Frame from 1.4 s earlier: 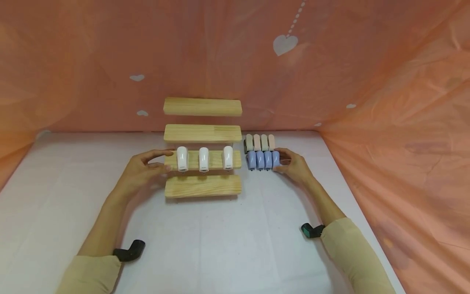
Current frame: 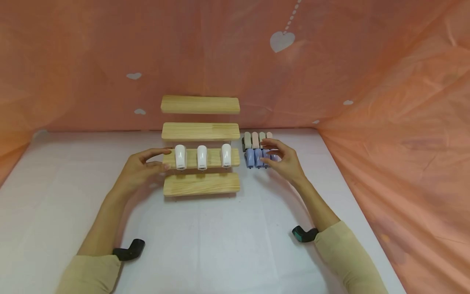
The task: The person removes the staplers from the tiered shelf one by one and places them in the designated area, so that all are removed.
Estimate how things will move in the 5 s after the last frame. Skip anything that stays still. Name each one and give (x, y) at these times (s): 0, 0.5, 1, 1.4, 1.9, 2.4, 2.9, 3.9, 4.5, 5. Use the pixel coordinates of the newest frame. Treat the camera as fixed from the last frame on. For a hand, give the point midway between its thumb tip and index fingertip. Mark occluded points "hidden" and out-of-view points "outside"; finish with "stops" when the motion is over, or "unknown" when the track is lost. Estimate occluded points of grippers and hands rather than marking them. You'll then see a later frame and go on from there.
white mini stapler: (226, 155) (226, 155) (226, 155) (226, 156) (228, 157) (241, 157) (251, 163) (257, 175) stops
right hand: (259, 150) (243, 152) (230, 156) (223, 155) (225, 156) (238, 158) (250, 164) (255, 174) (257, 172) (252, 160)

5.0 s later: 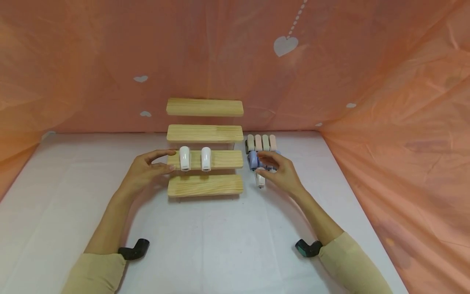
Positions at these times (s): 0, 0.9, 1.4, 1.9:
right hand: (255, 162) (224, 155) (208, 158) (201, 159)

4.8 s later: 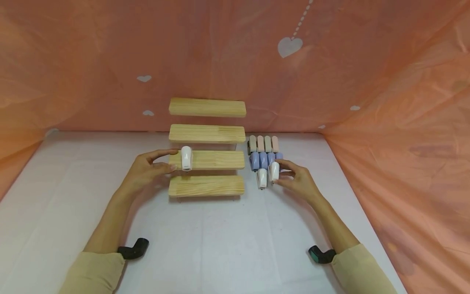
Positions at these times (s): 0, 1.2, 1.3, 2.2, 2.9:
white mini stapler: (274, 171) (271, 178) (271, 181) (271, 181) hidden
right hand: (272, 172) (268, 176) (270, 174) (252, 161) (222, 158)

